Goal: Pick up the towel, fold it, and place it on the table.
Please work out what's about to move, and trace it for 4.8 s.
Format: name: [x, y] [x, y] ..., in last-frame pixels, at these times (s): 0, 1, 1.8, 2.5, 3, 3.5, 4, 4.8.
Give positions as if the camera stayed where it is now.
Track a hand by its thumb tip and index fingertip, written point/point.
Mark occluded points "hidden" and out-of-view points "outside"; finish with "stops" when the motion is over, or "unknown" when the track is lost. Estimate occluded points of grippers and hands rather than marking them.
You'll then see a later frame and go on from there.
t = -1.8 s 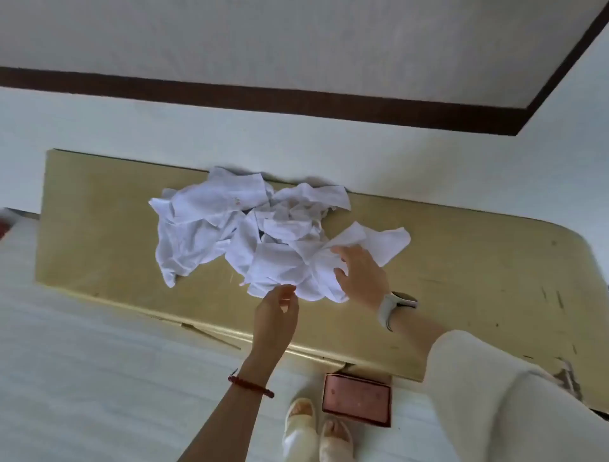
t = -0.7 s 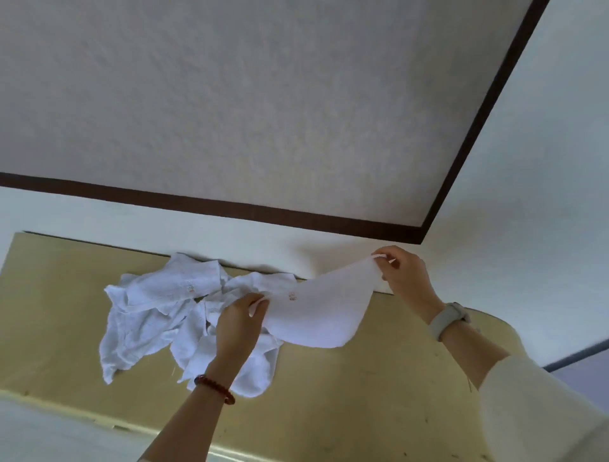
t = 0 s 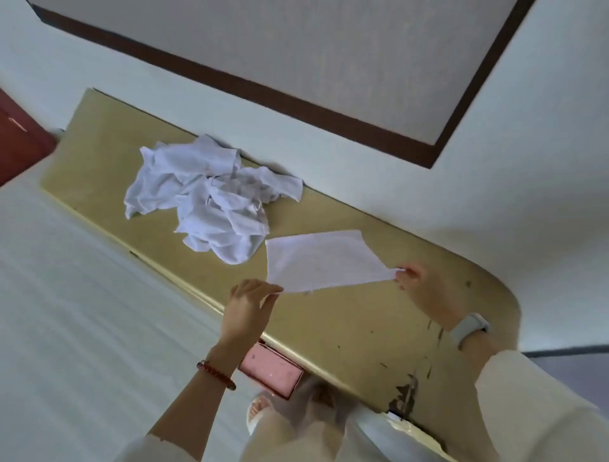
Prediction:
small white towel: [322, 261] [327, 289] [328, 288] [320, 287] [295, 297] [293, 294] [294, 286] [292, 282]
left hand: [277, 294]/[280, 292] [274, 262]/[277, 259] [277, 257]/[270, 249] [305, 287]/[299, 266] [297, 324]/[299, 317] [287, 344]/[296, 338] [276, 308]/[273, 302] [269, 302]/[271, 294]
right hand: [398, 272]/[392, 273] [380, 259]/[374, 263] [373, 255]/[373, 246] [356, 270]/[350, 263] [350, 331]/[343, 327] [336, 330]/[337, 332] [326, 293]/[319, 287] [317, 283]/[311, 271]

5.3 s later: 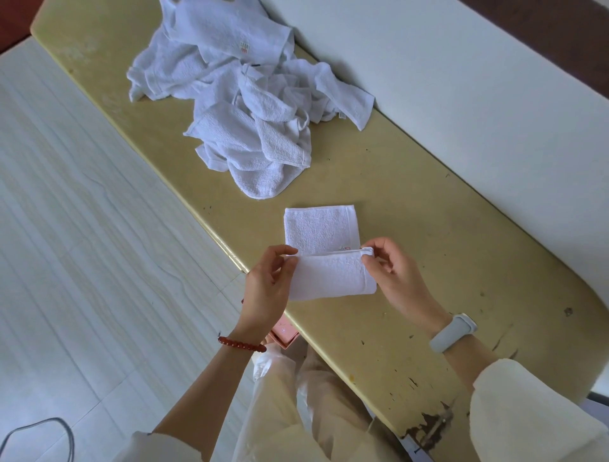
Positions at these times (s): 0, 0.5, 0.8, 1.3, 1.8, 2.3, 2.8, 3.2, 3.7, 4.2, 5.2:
small white towel: [326, 253] [324, 235] [323, 235] [322, 235] [324, 235] [322, 237] [320, 239] [318, 240] [321, 245] [222, 257] outside
left hand: [292, 257]/[297, 252] [287, 210]/[289, 211] [289, 208]/[287, 209] [285, 208]/[287, 209] [318, 250]/[314, 224] [318, 248]/[315, 224] [297, 257]/[291, 233] [298, 259]/[290, 236] [293, 236]/[287, 213] [217, 235]/[211, 241] outside
right hand: [361, 254]/[360, 252] [351, 206]/[349, 203] [351, 210]/[349, 208] [348, 206]/[350, 210] [350, 203]/[360, 190] [338, 238]/[334, 216] [357, 231]/[363, 232] [350, 226]/[352, 225] [354, 230]/[348, 228] [286, 219]/[286, 230] outside

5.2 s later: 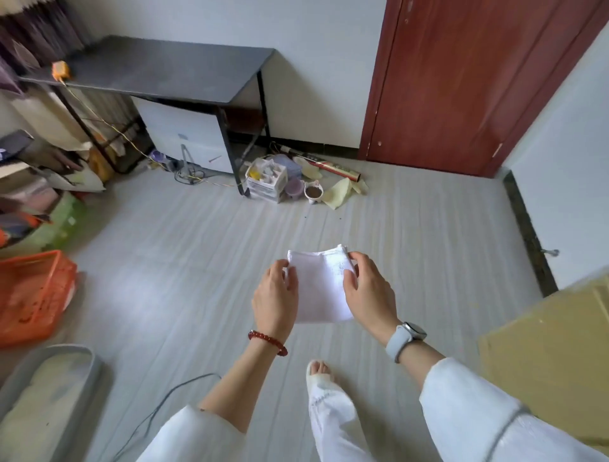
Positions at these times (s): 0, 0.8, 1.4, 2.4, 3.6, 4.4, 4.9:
small white towel: [321, 285] [166, 74] [167, 41] [189, 27] [185, 5] hidden hidden
left hand: [289, 268]/[287, 267] [154, 83]/[156, 86] [167, 55]/[169, 58] [194, 46]/[195, 45] [245, 38]/[252, 39] [370, 161]/[382, 171] outside
right hand: [348, 269]/[347, 255] [187, 81]/[190, 82] [188, 56]/[189, 58] [212, 49]/[215, 48] [255, 48]/[257, 51] [337, 194]/[349, 201] outside

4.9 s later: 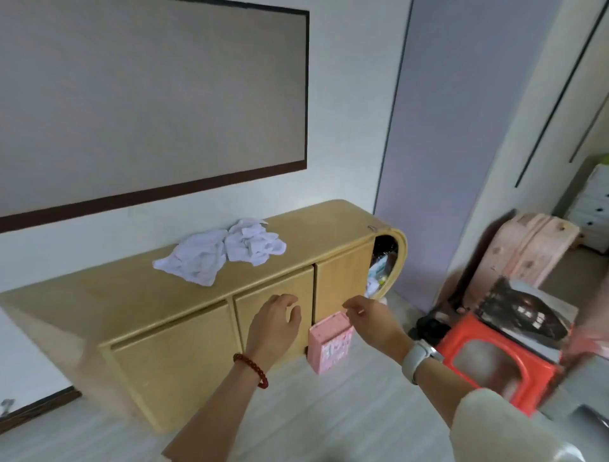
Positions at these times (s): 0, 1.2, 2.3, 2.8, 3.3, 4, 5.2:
small white towel: hidden [251, 238] [319, 188] [303, 175] [311, 193] [336, 228] [331, 236]
left hand: [295, 306]/[296, 299] [253, 241]/[253, 243] [291, 184]/[289, 185] [277, 163]/[276, 166] [313, 204]/[310, 208] [325, 239]/[324, 238] [313, 245]/[311, 245]
right hand: [352, 310]/[342, 306] [258, 236]/[247, 239] [309, 184]/[309, 179] [296, 162]/[300, 163] [320, 185]/[318, 188] [334, 214]/[337, 214] [323, 220]/[320, 221]

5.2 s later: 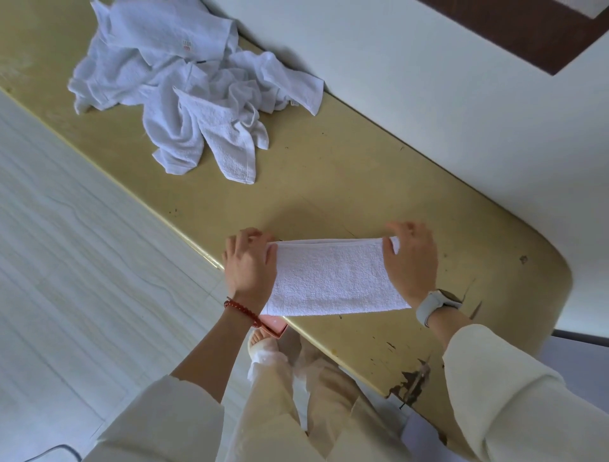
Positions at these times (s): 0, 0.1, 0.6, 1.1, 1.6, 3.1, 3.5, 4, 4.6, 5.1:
small white towel: [331, 277] [328, 277] [327, 278] [327, 276] [327, 276] [293, 263] [294, 261] [291, 260] [289, 249] [297, 260]
left hand: [269, 246]/[272, 241] [287, 244]/[288, 242] [297, 245]/[298, 248] [292, 241]/[299, 247] [294, 250]/[299, 241] [300, 336]/[294, 314] [295, 337]/[300, 310] [288, 322]/[297, 306] [272, 268]/[267, 291] [261, 249]/[262, 258]
right hand: [390, 238]/[388, 230] [364, 240]/[358, 238] [333, 242]/[333, 248] [333, 236]/[330, 243] [336, 263]/[331, 242] [346, 318]/[347, 315] [352, 315]/[352, 312] [341, 319]/[341, 300] [335, 266]/[336, 273] [314, 230]/[329, 241]

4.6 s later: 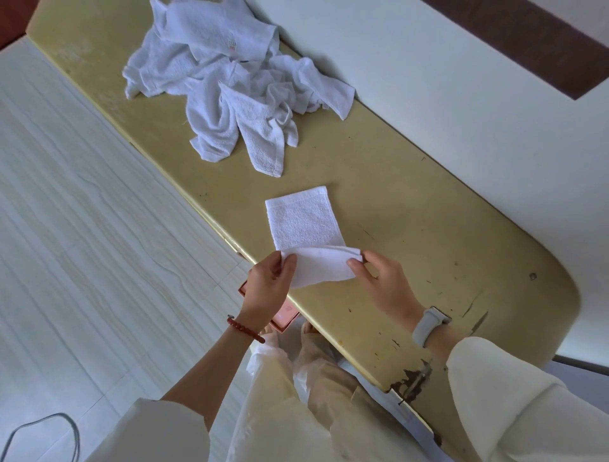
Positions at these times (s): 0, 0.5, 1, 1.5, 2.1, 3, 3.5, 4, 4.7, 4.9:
small white towel: [309, 239] [315, 251] [317, 248] [315, 246] [317, 248] [311, 240] [315, 231] [109, 253] outside outside
left hand: [292, 255]/[285, 277] [282, 237]/[282, 247] [280, 227]/[277, 236] [291, 243]/[288, 225] [309, 258]/[293, 233] [297, 246]/[278, 214] [289, 222]/[279, 221] [79, 265]/[77, 274] outside outside
right hand: [352, 259]/[351, 267] [333, 225]/[347, 237] [330, 210]/[341, 224] [335, 217]/[329, 201] [330, 236]/[325, 212] [329, 223]/[326, 222] [336, 214]/[335, 212] [116, 221]/[112, 216] outside outside

